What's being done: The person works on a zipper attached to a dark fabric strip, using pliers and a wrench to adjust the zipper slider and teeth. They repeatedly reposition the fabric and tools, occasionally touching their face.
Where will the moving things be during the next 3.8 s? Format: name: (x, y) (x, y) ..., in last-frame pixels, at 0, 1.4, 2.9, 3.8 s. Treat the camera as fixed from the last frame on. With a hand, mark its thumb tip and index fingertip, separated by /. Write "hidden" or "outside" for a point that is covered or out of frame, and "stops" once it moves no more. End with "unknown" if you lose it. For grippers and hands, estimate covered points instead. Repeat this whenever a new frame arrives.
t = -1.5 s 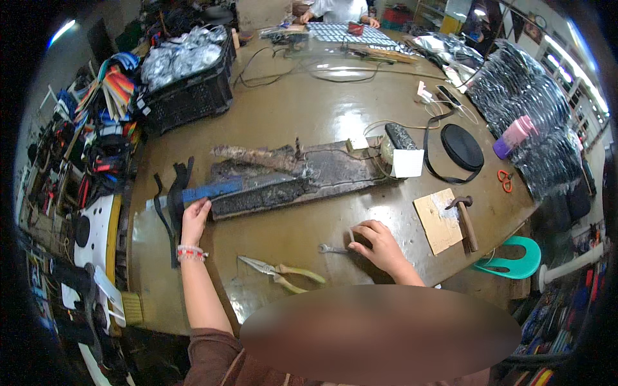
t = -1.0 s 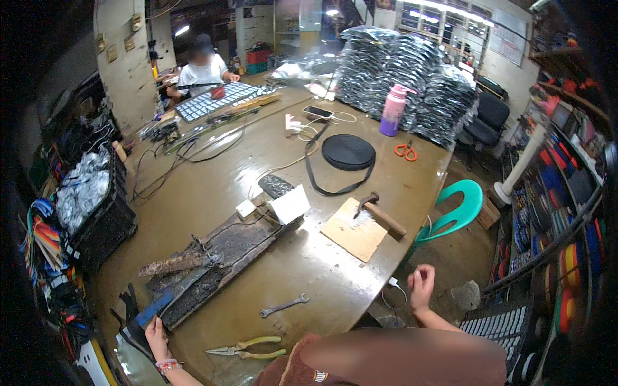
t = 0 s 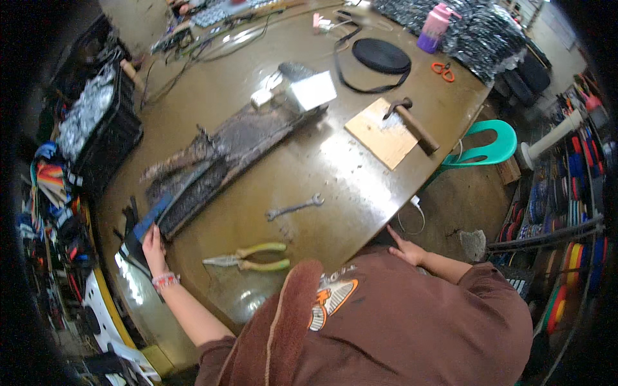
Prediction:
right hand: (388, 250)/(387, 233) outside outside/(300, 379) unknown

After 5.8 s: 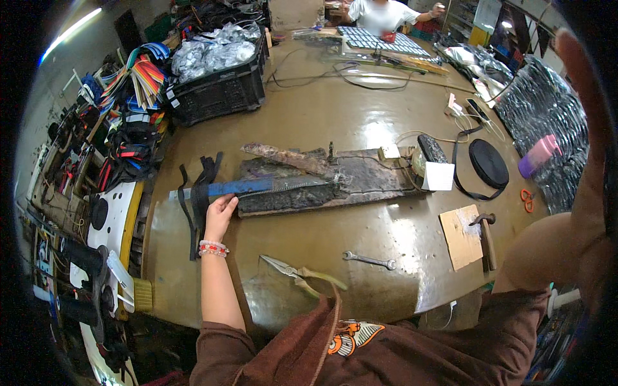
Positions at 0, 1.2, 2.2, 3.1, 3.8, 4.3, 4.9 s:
right hand: (587, 178)/(589, 163) (549, 238)/(558, 223) unknown

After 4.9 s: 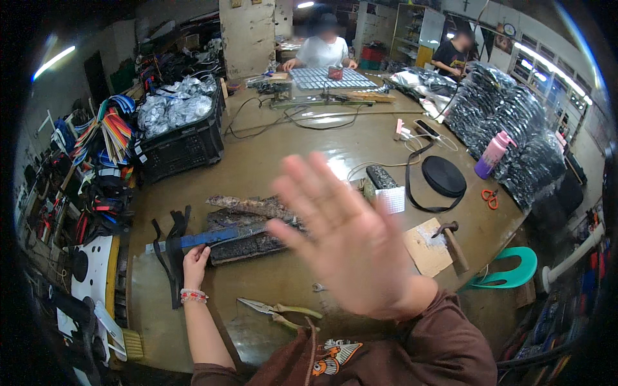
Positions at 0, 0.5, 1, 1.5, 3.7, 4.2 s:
small steel open-end wrench: (320, 288) (320, 288) (320, 288) (320, 288) (340, 266) (339, 261)
right hand: (394, 196)/(314, 166) (386, 213)/(289, 228) (396, 373)/(377, 381) (360, 228)/(355, 221) (345, 271)/(348, 268) (341, 266)/(344, 262)

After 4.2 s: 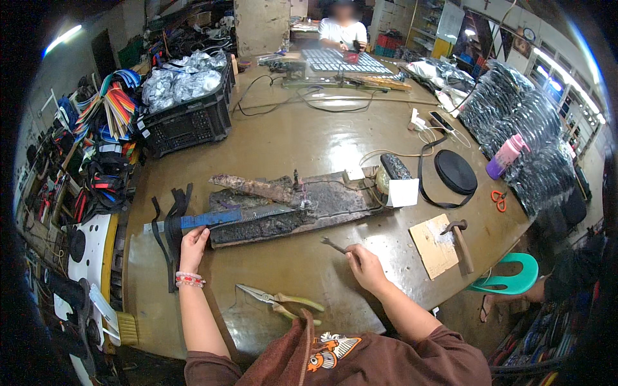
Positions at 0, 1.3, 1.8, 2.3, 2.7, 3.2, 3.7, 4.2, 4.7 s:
small steel open-end wrench: (345, 251) (343, 189) (322, 177) (323, 179) (340, 163) (322, 180) (318, 184) (341, 248) (340, 258)
long coiled metal wire: (224, 224) (225, 225) (224, 225) (224, 225) (224, 225) (223, 224) (223, 224) (214, 235) (248, 259)
left hand: (207, 230)/(208, 227) (209, 230)/(208, 228) (210, 231)/(211, 228) (210, 230)/(211, 227) (211, 231)/(211, 229) (210, 230)/(211, 227) (209, 229)/(211, 226) (200, 243)/(198, 246) (225, 284)/(223, 275)
right hand: (347, 256)/(349, 252) (347, 197)/(348, 195) (325, 180)/(335, 182) (329, 175)/(337, 179) (333, 171)/(341, 177) (338, 184)/(325, 176) (332, 186)/(321, 180) (346, 249)/(344, 241) (245, 252)/(242, 262)

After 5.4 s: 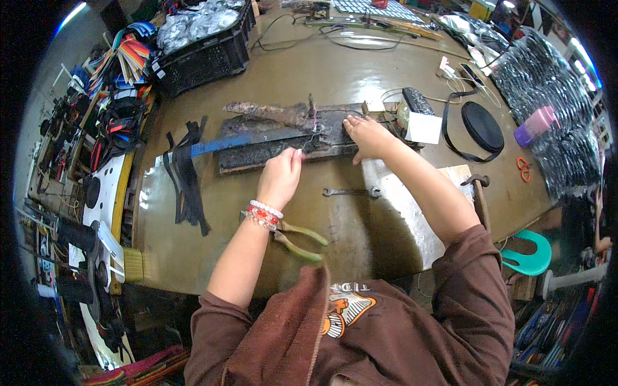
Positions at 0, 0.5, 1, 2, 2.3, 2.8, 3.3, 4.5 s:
small steel open-end wrench: (351, 192) (351, 192) (351, 192) (349, 194) (354, 194) (343, 88) (369, 89) (358, 124)
long coiled metal wire: (301, 151) (321, 153) (329, 157) (282, 139) (281, 149) stops
left hand: (301, 149)/(298, 161) (328, 161)/(324, 166) (335, 170)/(329, 172) (277, 140)/(270, 137) (278, 151)/(266, 150) (282, 153)/(276, 153) stops
right hand: (359, 161)/(348, 119) (357, 158)/(350, 124) (359, 158)/(350, 124) (362, 192)/(361, 185) (365, 199)/(366, 192) (359, 95)/(354, 90) (360, 102)/(358, 97) (353, 117)/(350, 115)

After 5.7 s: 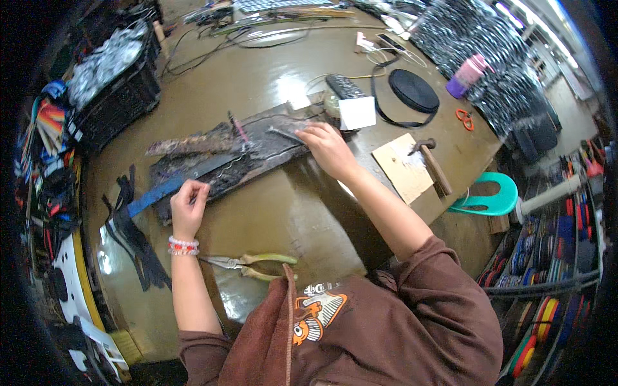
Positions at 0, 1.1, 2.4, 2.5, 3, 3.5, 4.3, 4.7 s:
wooden-handled hammer: (434, 165) (287, 121) (440, 133) (438, 146) (436, 154) stops
long coiled metal wire: (211, 182) (217, 183) (223, 181) (221, 182) (227, 174) (240, 169) (251, 176) (260, 177)
left hand: (206, 185)/(203, 190) (212, 188)/(207, 191) (214, 188)/(215, 184) (214, 190)/(215, 189) (223, 183)/(221, 191) (232, 178)/(232, 182) (258, 185)/(256, 190) (270, 186)/(265, 192)
right hand: (318, 143)/(307, 133) (295, 110)/(289, 101) (436, 137)/(442, 123) (435, 147)/(439, 134) (286, 145)/(291, 134) (282, 155)/(275, 129) (290, 165)/(287, 142) (291, 163)/(284, 141)

